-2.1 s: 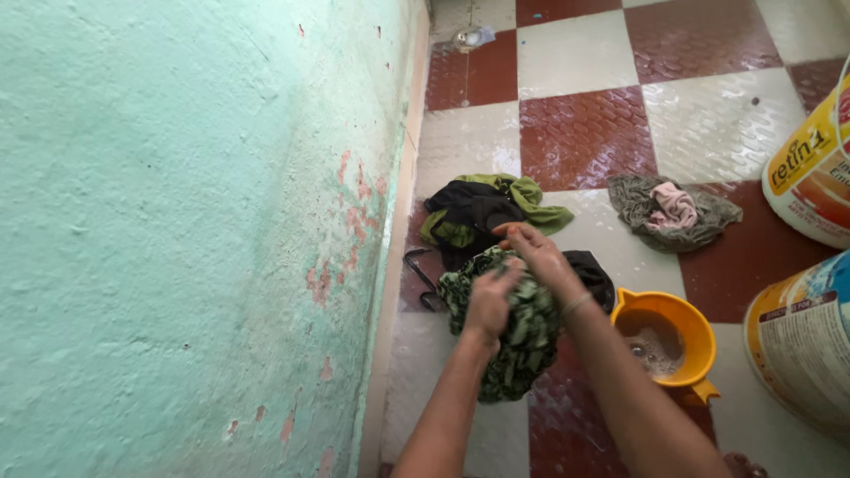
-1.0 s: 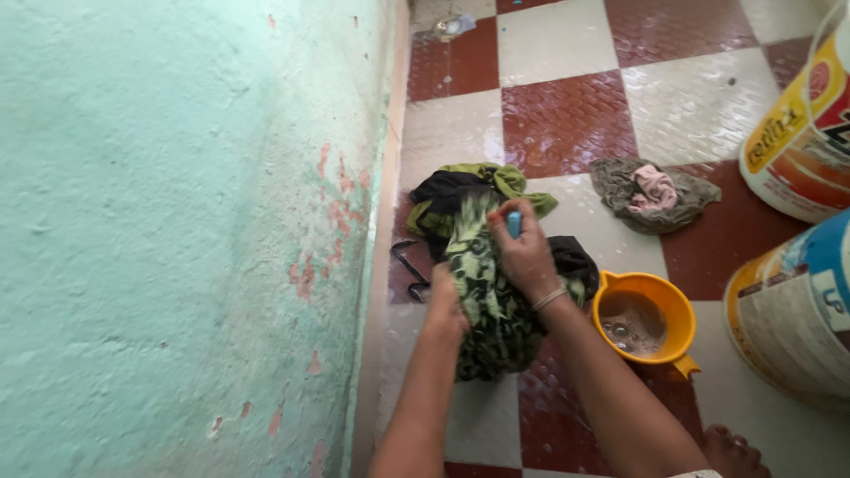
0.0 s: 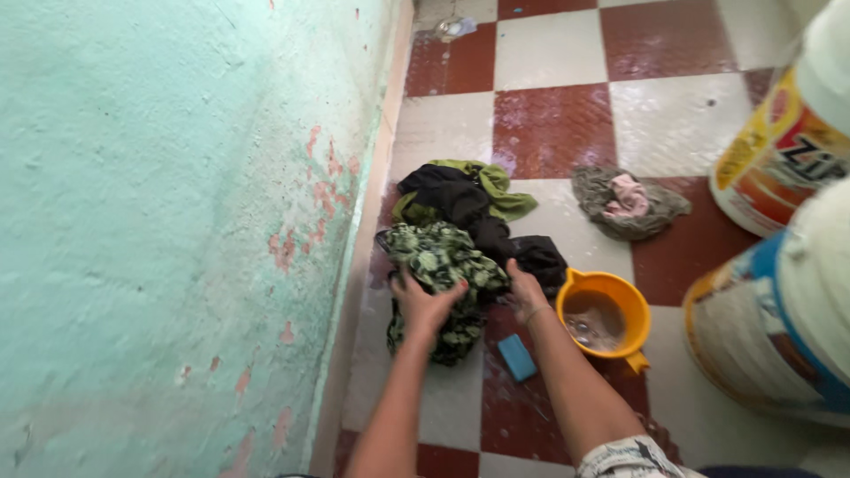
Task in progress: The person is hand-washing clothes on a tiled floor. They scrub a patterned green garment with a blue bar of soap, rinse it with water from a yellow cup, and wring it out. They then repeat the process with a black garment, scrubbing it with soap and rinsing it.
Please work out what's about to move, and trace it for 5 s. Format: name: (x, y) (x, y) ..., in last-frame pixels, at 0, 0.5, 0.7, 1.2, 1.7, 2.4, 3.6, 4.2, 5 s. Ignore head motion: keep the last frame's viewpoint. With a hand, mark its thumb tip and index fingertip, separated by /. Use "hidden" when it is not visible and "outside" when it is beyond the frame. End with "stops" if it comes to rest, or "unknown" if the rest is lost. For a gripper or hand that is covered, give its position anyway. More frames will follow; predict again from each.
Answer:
green leaf-patterned garment: (442, 281) (419, 281) (422, 278) (437, 257) (519, 291) (498, 200) (502, 220) stops
yellow plastic cup: (602, 315) (602, 315) (602, 315) (608, 321) (659, 250) (657, 247) (561, 245) (455, 290) (609, 274)
black garment: (489, 232) (470, 194) (446, 169) (452, 164) stops
left hand: (456, 283)/(403, 264) (388, 315)/(388, 331) (408, 296)/(388, 322) (474, 242)/(473, 236) (457, 318)/(463, 273) (395, 229)/(397, 235) (491, 253)/(498, 222) (494, 294)/(486, 292) (489, 280)/(512, 265)
right hand: (507, 259)/(506, 271) (480, 190)/(467, 195) (485, 152)/(481, 146) (618, 297)/(604, 282) (624, 217)/(615, 208) (610, 164)/(610, 152) (580, 250)/(561, 250) (546, 223)/(533, 225) (644, 262)/(636, 234)

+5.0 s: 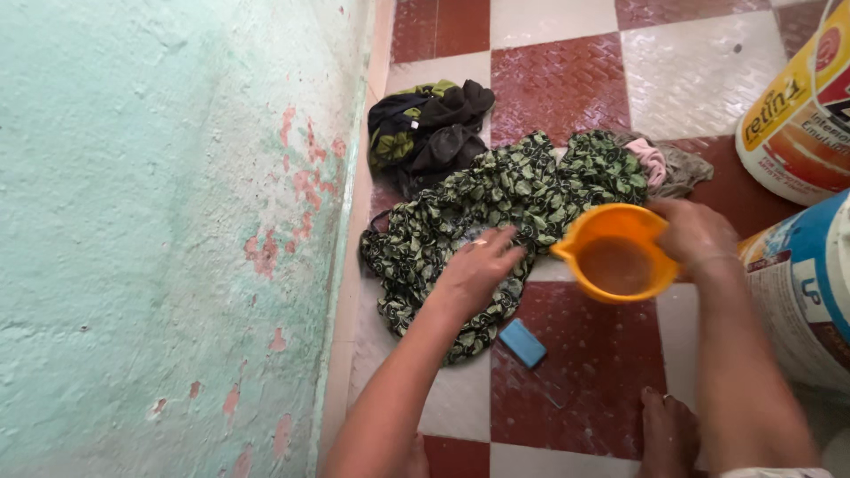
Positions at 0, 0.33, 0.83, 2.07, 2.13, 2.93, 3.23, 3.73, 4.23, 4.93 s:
green leaf-patterned garment: (491, 219) (481, 232) (486, 219) (494, 222) (496, 223) (508, 234) (494, 206) (497, 243) (463, 137) (481, 213)
blue soap bar: (522, 343) (522, 343) (510, 292) (493, 184) (530, 170) (453, 201) (418, 214) (481, 156) (566, 75) (511, 219)
yellow plastic cup: (618, 254) (656, 283) (665, 275) stops
left hand: (486, 270)/(511, 254) (436, 317)/(428, 292) (457, 337)/(444, 287) (441, 342)/(429, 337) (434, 339)/(420, 327) (469, 337)/(424, 278) (455, 257)/(437, 247) (442, 340)/(408, 312) (387, 275)/(378, 245) (438, 323)/(442, 290)
right hand: (657, 239)/(648, 209) (629, 243)/(627, 232) (516, 282)/(512, 282) (504, 225)/(502, 220) (548, 200)/(546, 184) (503, 251)/(492, 235) (424, 252)/(423, 236) (532, 219)/(523, 202) (574, 99)/(595, 63) (533, 254)/(513, 248)

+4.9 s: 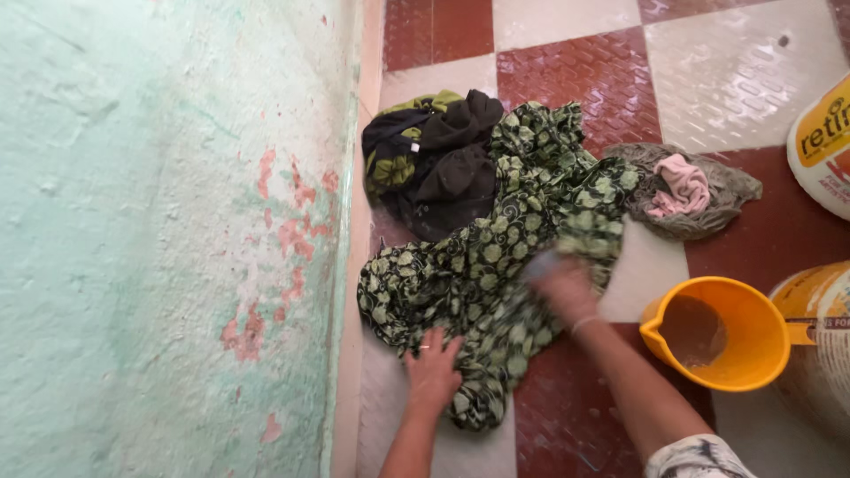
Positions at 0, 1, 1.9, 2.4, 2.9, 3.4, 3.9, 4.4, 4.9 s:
green leaf-patterned garment: (505, 259) (543, 260) (543, 291) (520, 317) (527, 349) (526, 360) (508, 352) (481, 293) (479, 312)
blue soap bar: (542, 267) hidden (458, 306) (506, 259) (543, 235) (496, 258) (491, 314) (521, 276) (555, 268)
left hand: (455, 378)/(459, 337) (489, 346)/(468, 300) (447, 373)/(437, 360) (442, 360)/(426, 335) (507, 376)/(503, 353) (514, 390)/(489, 371) (451, 301)/(454, 287) (517, 381)/(499, 361) (506, 437)/(491, 396)
right hand: (560, 288)/(537, 280) (468, 317)/(461, 298) (479, 305)/(479, 285) (518, 286)/(514, 268) (534, 259)/(533, 258) (506, 276)/(492, 264) (507, 328)/(488, 318) (529, 297)/(525, 293) (543, 293)/(539, 282)

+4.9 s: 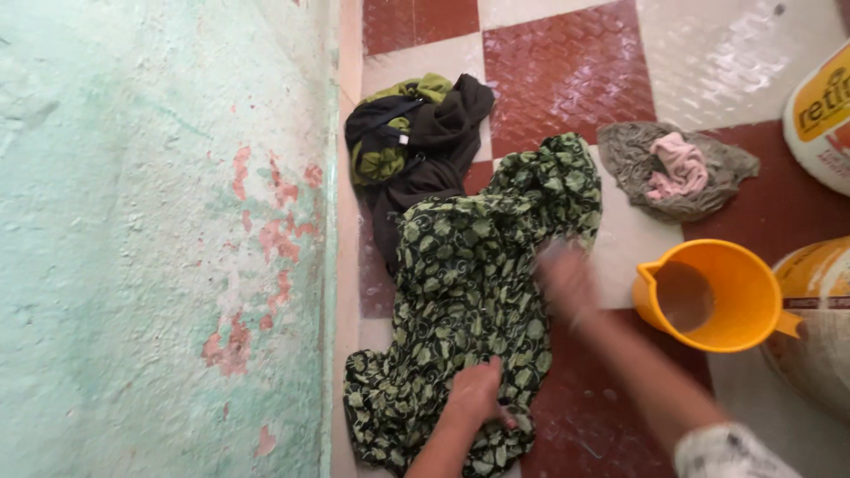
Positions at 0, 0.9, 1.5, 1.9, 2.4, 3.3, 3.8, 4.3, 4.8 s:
green leaf-patterned garment: (471, 299) (478, 323) (464, 399) (470, 387) (506, 365) (487, 345) (461, 354) (467, 315) (456, 334)
blue soap bar: (549, 251) (628, 420) stops
left hand: (504, 425)/(487, 383) (542, 399)/(554, 378) (473, 329)/(494, 325) (490, 308)/(514, 311) (406, 313)/(438, 306) (379, 282)/(411, 266) (451, 307)/(467, 296) (424, 293)/(476, 272) (380, 285)/(402, 268)
right hand: (537, 276)/(533, 265) (553, 352)/(523, 316) (458, 376)/(475, 380) (525, 285)/(522, 270) (452, 374)/(441, 368) (558, 284)/(540, 262) (421, 289)/(425, 304) (513, 228)/(499, 214) (390, 412)/(388, 389)

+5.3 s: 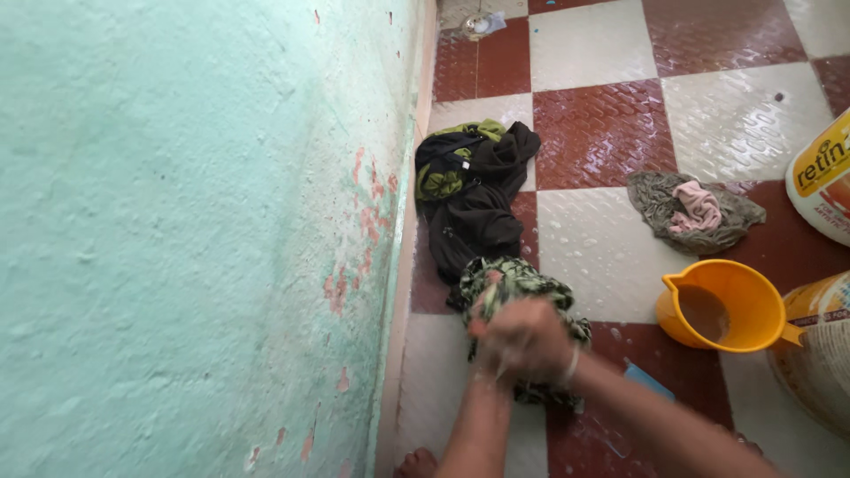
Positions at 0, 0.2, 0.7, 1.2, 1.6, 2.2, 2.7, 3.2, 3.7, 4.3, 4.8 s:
green leaf-patterned garment: (521, 319) (524, 341) (523, 314) (521, 316) (523, 315) (529, 345) (542, 324) (536, 327) (535, 298) (558, 257) (520, 272)
blue soap bar: (648, 382) (648, 382) (648, 382) (626, 338) (622, 368) (629, 393) (636, 424) stops
left hand: (504, 283)/(512, 291) (521, 290)/(525, 305) (481, 261)/(468, 261) (489, 299)/(455, 277) (496, 290)/(489, 283) (485, 238)/(509, 248) (465, 242)/(493, 252) (499, 250)/(526, 248) (498, 240)/(536, 248) (436, 250)/(463, 260) (486, 260)/(513, 255)
right hand: (477, 328)/(507, 342) (502, 270)/(519, 294) (586, 314)/(600, 299) (636, 316)/(624, 311) (638, 320)/(625, 333) (512, 277)/(509, 252) (506, 325)/(510, 323) (492, 316)/(499, 315) (540, 340)/(562, 292) (566, 237)/(558, 233) (538, 316)/(542, 312)

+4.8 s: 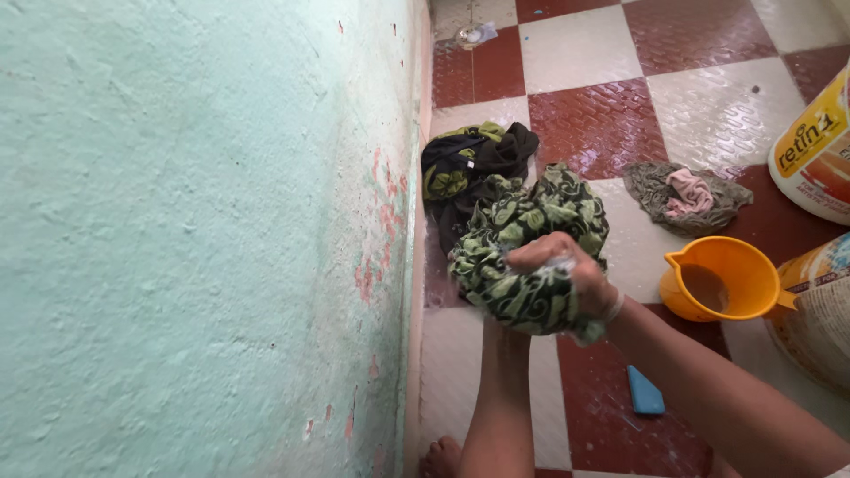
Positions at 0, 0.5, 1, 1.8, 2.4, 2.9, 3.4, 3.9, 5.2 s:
green leaf-patterned garment: (531, 252) (565, 276) (560, 247) (591, 236) (542, 182) (599, 199) (639, 221) (572, 162) (628, 280)
left hand: (498, 245)/(521, 243) (494, 250)/(528, 221) (498, 224)/(528, 209) (609, 272)/(585, 187) (514, 153)/(507, 144) (650, 244)/(612, 169) (652, 270)/(651, 187) (618, 173)/(540, 88) (631, 308)/(662, 280)
right hand: (554, 281)/(556, 282) (624, 246)/(590, 231) (630, 224)/(594, 199) (583, 228)/(554, 205) (650, 210)/(583, 171) (611, 168)/(581, 171) (606, 172)/(579, 184) (638, 130)/(591, 146) (581, 219)/(573, 224)

